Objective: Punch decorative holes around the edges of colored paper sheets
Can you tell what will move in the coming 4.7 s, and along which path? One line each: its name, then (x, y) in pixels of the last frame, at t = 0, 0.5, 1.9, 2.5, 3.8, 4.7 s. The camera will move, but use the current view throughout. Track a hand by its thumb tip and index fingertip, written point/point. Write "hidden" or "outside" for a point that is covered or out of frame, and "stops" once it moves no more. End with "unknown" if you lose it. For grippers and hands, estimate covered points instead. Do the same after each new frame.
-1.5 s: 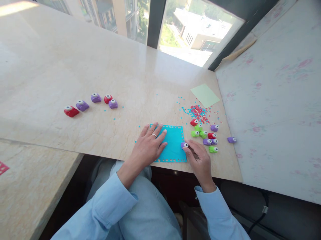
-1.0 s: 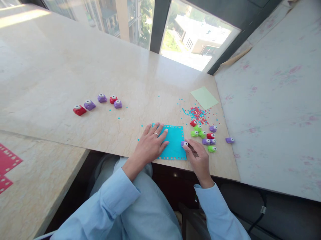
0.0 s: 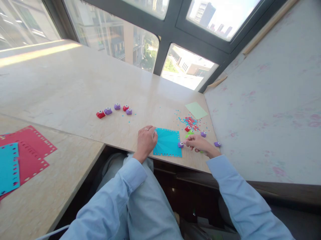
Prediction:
purple craft punch: (181, 145) (181, 145) (182, 145) (186, 149) (156, 147) (144, 135)
left hand: (156, 132)/(157, 129) (156, 132)/(157, 129) (157, 135)/(160, 132) (159, 134)/(159, 131) (158, 148)/(156, 143) (145, 137)/(144, 131)
right hand: (183, 144)/(187, 144) (180, 144)/(186, 145) (181, 147)/(179, 143) (186, 150)/(186, 148) (167, 155)/(166, 151) (158, 163)/(160, 148)

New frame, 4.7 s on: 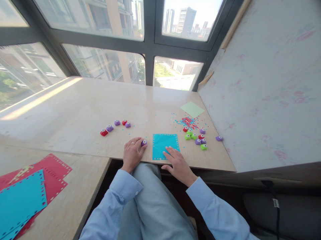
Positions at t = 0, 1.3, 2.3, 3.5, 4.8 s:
purple craft punch: (143, 143) (172, 155) (195, 146) stops
red craft punch: (104, 133) (104, 133) (104, 133) (129, 141) (129, 141)
left hand: (146, 145)/(144, 140) (172, 157)/(171, 153) (107, 136)/(99, 130) (131, 141)/(127, 138) (131, 142)/(127, 138)
right hand: (162, 167)/(162, 153) (171, 155)/(168, 151) (194, 150)/(197, 144) (162, 154)/(161, 153) (185, 118)/(184, 115)

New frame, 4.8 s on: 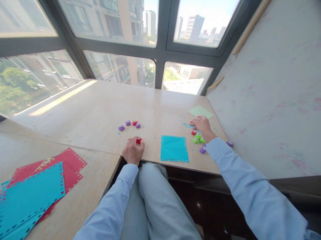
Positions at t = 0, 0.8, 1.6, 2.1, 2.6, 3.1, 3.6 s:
red craft punch: (139, 141) (139, 140) (154, 144) (157, 145) stops
left hand: (140, 141)/(137, 137) (140, 141)/(138, 137) (156, 146)/(153, 143) (154, 148)/(157, 141) (157, 148)/(158, 143) (152, 142)/(152, 146) (169, 153)/(168, 152)
right hand: (194, 121)/(193, 118) (188, 138)/(188, 137) (184, 155)/(181, 150) (174, 166)/(172, 152) (172, 165)/(169, 158) (177, 160)/(173, 156) (189, 155)/(188, 149)

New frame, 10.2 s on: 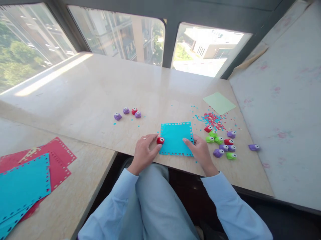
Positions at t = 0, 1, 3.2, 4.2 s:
left hand: (160, 145)/(159, 136) (164, 140)/(153, 146) (165, 144)/(157, 142) (161, 145)/(160, 140)
right hand: (184, 139)/(186, 142) (185, 137)/(186, 136) (186, 138)/(187, 140) (193, 141)/(192, 140)

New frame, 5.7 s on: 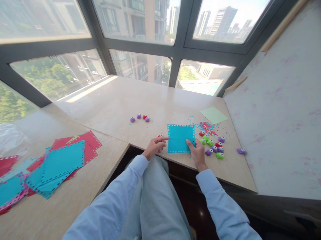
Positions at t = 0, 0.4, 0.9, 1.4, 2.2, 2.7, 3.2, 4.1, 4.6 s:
blue paper sheet with punched edges: (181, 139) (180, 139) (180, 139) (176, 142) (177, 142) (180, 144) (180, 144) (180, 144) (177, 144)
left hand: (166, 145)/(170, 139) (167, 145)/(169, 143) (169, 143)/(166, 145) (170, 143)/(169, 145) (171, 144)/(170, 146) (167, 142)/(166, 144) (178, 131)/(177, 135) (167, 148)/(167, 151) (169, 153)/(165, 148)
right hand: (188, 140)/(190, 145) (187, 140)/(188, 143) (186, 140)/(187, 143) (177, 152)/(179, 142) (173, 146)/(170, 143) (175, 147)/(173, 144) (169, 151)/(165, 153) (168, 150)/(165, 146) (168, 137)/(167, 131)

